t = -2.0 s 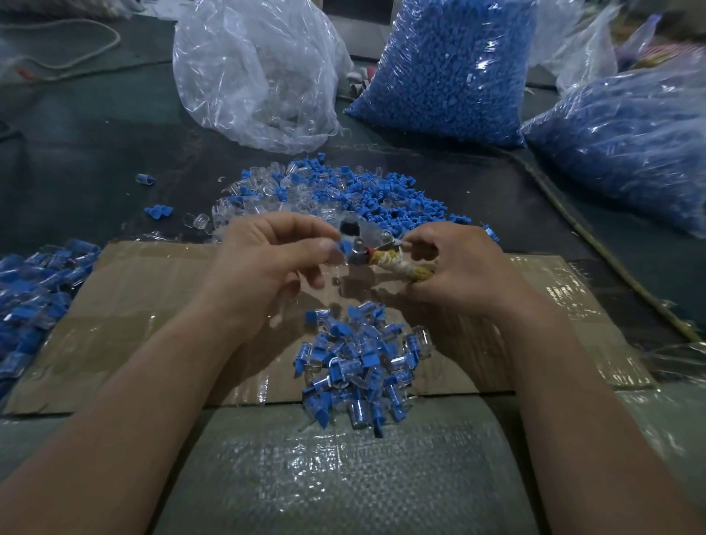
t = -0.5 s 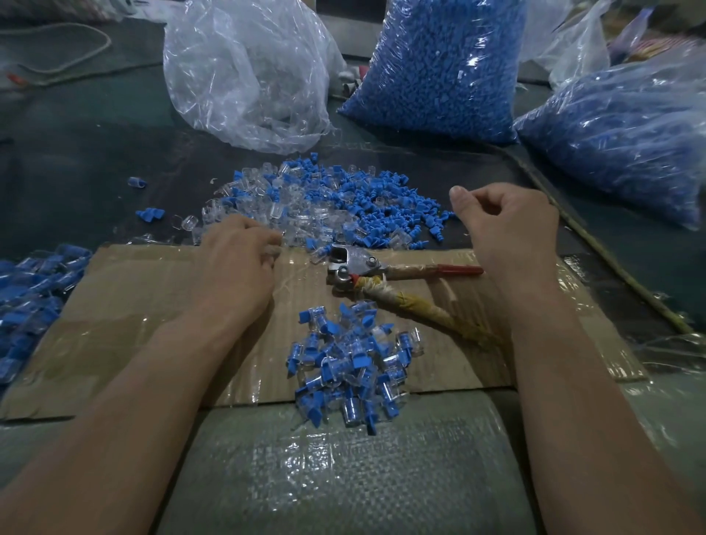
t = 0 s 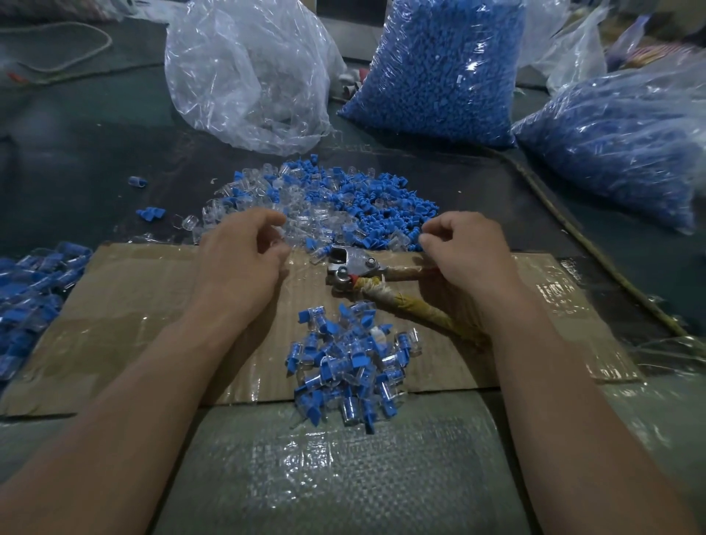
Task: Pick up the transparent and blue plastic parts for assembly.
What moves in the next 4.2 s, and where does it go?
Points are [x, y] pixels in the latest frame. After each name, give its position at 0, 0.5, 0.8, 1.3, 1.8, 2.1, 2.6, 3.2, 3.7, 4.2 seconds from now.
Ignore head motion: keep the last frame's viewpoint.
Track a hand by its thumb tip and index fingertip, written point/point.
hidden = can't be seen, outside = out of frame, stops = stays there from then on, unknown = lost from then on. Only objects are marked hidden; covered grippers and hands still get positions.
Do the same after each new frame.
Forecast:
clear plastic shell: [278, 232] [313, 234] [320, 234] [329, 252] [331, 253] [329, 249] [337, 246] [329, 253] stops
small blue plastic insert: hidden [424, 233] [382, 226] [338, 251] [334, 250] [327, 246] [340, 243] [336, 253] [344, 248] [342, 250]
left hand: [286, 235]/[282, 203] [304, 241]/[312, 228] [311, 249]/[318, 225] [332, 270]/[340, 253] [341, 260]/[342, 241] [343, 256]/[345, 239] [341, 255]/[340, 240] [332, 268]/[334, 258] [325, 263]/[337, 251] [327, 264]/[336, 253]
right hand: [420, 229]/[418, 225] [425, 225]/[420, 230] [377, 228]/[377, 221] [335, 252]/[341, 247] [330, 257]/[342, 253] [329, 250]/[344, 245] [337, 256]/[330, 234] [328, 269]/[322, 221] [334, 261]/[337, 215] [336, 261]/[336, 217]

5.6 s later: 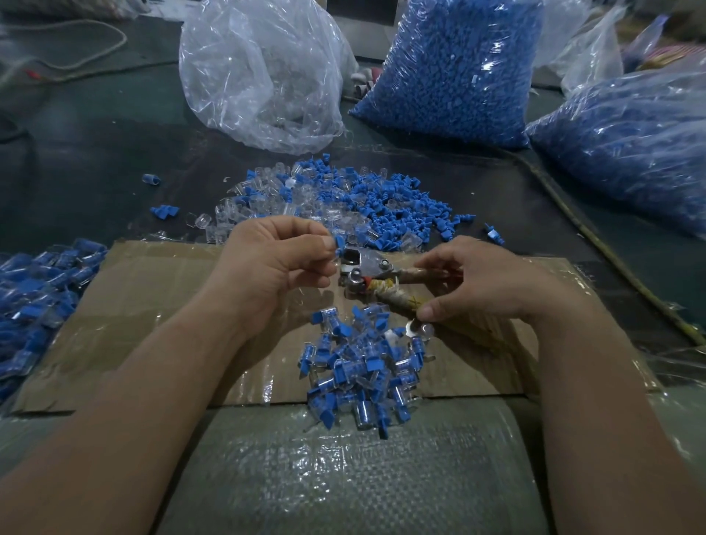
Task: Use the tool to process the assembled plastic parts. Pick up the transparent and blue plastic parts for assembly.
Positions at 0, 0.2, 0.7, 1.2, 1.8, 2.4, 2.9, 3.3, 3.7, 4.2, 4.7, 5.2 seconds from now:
metal pliers with taped handle: [399, 293] [399, 292] [399, 279] [417, 229] [385, 246] [382, 250] [382, 252] [390, 251] [406, 268] [403, 281] [412, 290] [408, 293]
clear plastic shell: [334, 243] [333, 243] [330, 243] [322, 230] [330, 224] [330, 226] [327, 226] [331, 228] [358, 274] hidden hidden hidden
small blue plastic insert: [340, 240] [336, 241] [328, 236] [321, 223] [324, 220] [326, 221] [322, 221] [324, 223] [365, 277] hidden hidden hidden
left hand: [336, 252]/[333, 245] [332, 252]/[330, 245] [323, 248]/[322, 242] [318, 231]/[319, 227] [323, 227]/[323, 225] [325, 230]/[325, 226] [323, 230]/[323, 227] [319, 230]/[320, 224] [354, 276]/[363, 273] [359, 266]/[356, 271] [287, 243]/[283, 215] [291, 238]/[288, 223]
right hand: [408, 317]/[402, 266] [405, 318]/[401, 265] [400, 294]/[402, 275] [420, 255]/[427, 236] [384, 269]/[391, 240] [383, 274]/[398, 264] [385, 274]/[397, 267] [384, 275]/[387, 249] [375, 297]/[407, 254] [385, 315]/[402, 263] [396, 305]/[400, 267] [394, 276]/[400, 266]

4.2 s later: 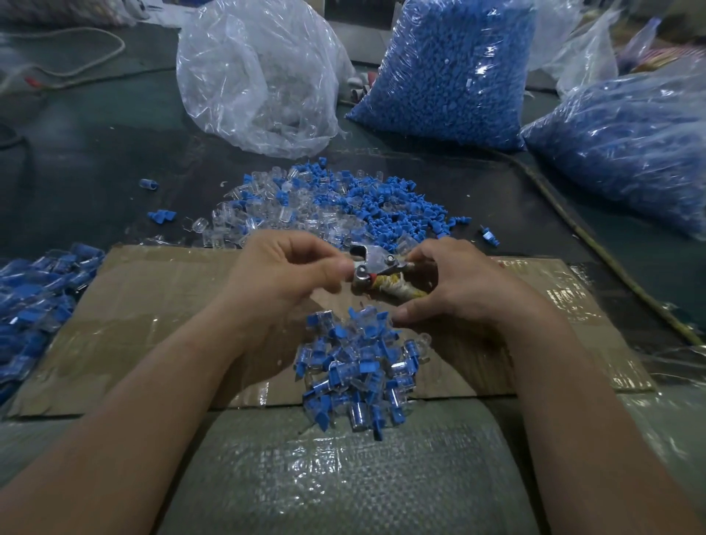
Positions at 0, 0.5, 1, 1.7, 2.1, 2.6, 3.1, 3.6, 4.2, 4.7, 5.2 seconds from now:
metal pliers with taped handle: [397, 283] [408, 293] [403, 296] [383, 291] stops
clear plastic shell: hidden hidden hidden [310, 233] [322, 246] [332, 249] [336, 249] [334, 258] [342, 257] [339, 233] [339, 253]
small blue plastic insert: hidden hidden hidden hidden hidden [436, 220] [366, 241] [346, 253] [347, 253] [347, 240] [345, 253]
left hand: [354, 269]/[352, 273] [284, 247]/[280, 219] [288, 241]/[285, 227] [314, 236]/[319, 213] [327, 264]/[335, 227] [331, 269]/[337, 243] [339, 268]/[334, 248] [348, 275]/[337, 249] [342, 269]/[350, 245] [341, 255]/[348, 217] [345, 260]/[341, 255]
right hand: [381, 317]/[398, 265] [392, 307]/[396, 269] [390, 279]/[396, 268] [430, 233]/[419, 203] [428, 241]/[417, 234] [433, 222]/[413, 204] [361, 244]/[364, 237] [344, 252]/[352, 247] [334, 264]/[348, 255] [343, 257]/[347, 238] [332, 270]/[334, 247]

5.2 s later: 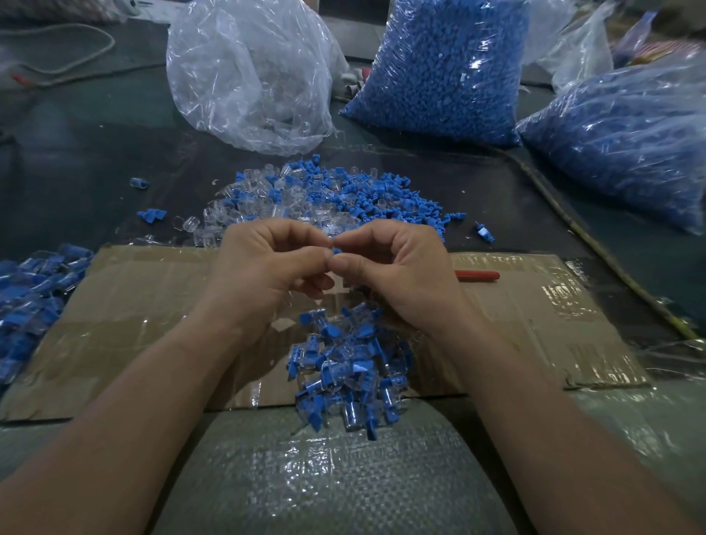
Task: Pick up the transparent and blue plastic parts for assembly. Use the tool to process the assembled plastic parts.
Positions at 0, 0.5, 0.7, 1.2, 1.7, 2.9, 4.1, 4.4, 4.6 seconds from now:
metal pliers with taped handle: [370, 291] [370, 291] [370, 291] [370, 291] [370, 291] [370, 291] [397, 286] [403, 231] [398, 215]
clear plastic shell: [331, 250] [332, 256] [333, 255] [333, 256] [335, 257] [332, 263] [320, 244] [310, 237] [308, 231]
small blue plastic insert: [336, 250] [339, 256] [341, 254] [342, 255] [344, 256] [338, 263] [319, 237] [309, 230] [307, 224]
left hand: [337, 258]/[333, 253] [335, 262]/[338, 256] [329, 263]/[337, 257] [327, 265]/[334, 257] [330, 265]/[339, 259] [335, 272]/[334, 264] [315, 251]/[313, 242] [309, 243]/[306, 237] [308, 236]/[305, 229]
right hand: [324, 268]/[325, 244] [332, 263]/[327, 236] [341, 258]/[334, 232] [340, 259]/[335, 233] [342, 259]/[339, 236] [338, 266]/[329, 242] [413, 309]/[403, 268] [421, 262]/[415, 254] [412, 248]/[407, 226]

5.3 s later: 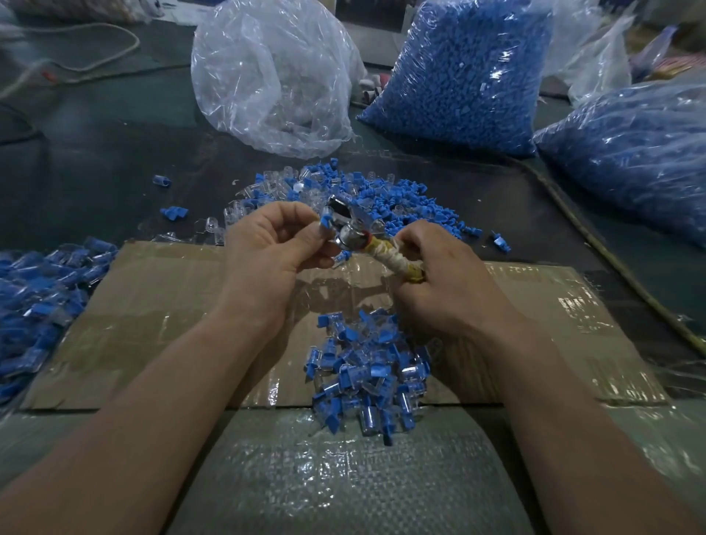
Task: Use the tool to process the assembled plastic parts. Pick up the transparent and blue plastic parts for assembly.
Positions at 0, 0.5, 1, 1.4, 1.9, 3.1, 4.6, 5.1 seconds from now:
metal pliers with taped handle: [386, 250] [387, 252] [386, 253] [385, 255] [411, 259] [415, 298] [382, 296] [382, 296]
clear plastic shell: [331, 227] [331, 229] [331, 228] [328, 227] [349, 256] hidden hidden hidden
small blue plastic insert: [325, 222] [326, 224] [325, 223] [324, 222] [354, 259] hidden hidden hidden
clear plastic shell: hidden hidden hidden hidden hidden hidden [322, 233] [339, 249]
left hand: [329, 229]/[327, 224] [326, 232]/[325, 224] [329, 229]/[328, 225] [325, 230]/[324, 225] [345, 256]/[351, 256] [288, 242]/[297, 220] [319, 223]/[329, 244] [336, 253]/[346, 238]
right hand: [388, 276]/[390, 252] [385, 278]/[389, 252] [390, 282]/[387, 266] [389, 281]/[398, 273] [407, 285]/[415, 253] [411, 283]/[413, 276] [460, 224]/[456, 228] [435, 243]/[427, 239]

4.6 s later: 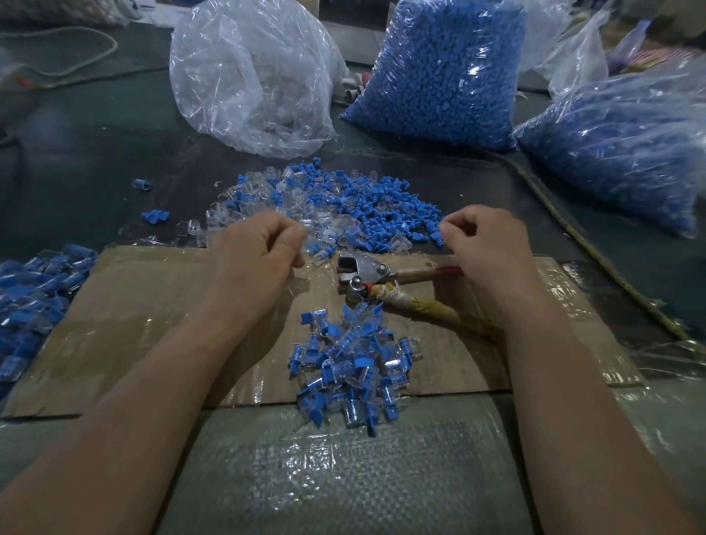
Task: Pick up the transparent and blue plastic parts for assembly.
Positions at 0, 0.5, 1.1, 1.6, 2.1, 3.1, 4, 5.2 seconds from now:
clear plastic shell: [302, 231] [320, 247] [331, 254] [338, 259] [336, 250] [341, 245] [329, 248] [334, 259]
small blue plastic insert: hidden hidden [370, 225] [343, 252] [341, 247] [347, 239] [335, 246] [340, 259]
left hand: [299, 221]/[310, 241] [318, 250]/[326, 235] [327, 251]/[325, 247] [340, 257]/[344, 242] [344, 254]/[347, 238] [346, 253]/[350, 234] [331, 252]/[327, 244] [336, 263]/[333, 258]
right hand: [440, 218]/[436, 222] [418, 238]/[410, 234] [364, 227]/[368, 227] [341, 245]/[353, 254] [334, 243]/[356, 260] [336, 243]/[350, 256] [329, 265]/[325, 212] [334, 267]/[330, 229]

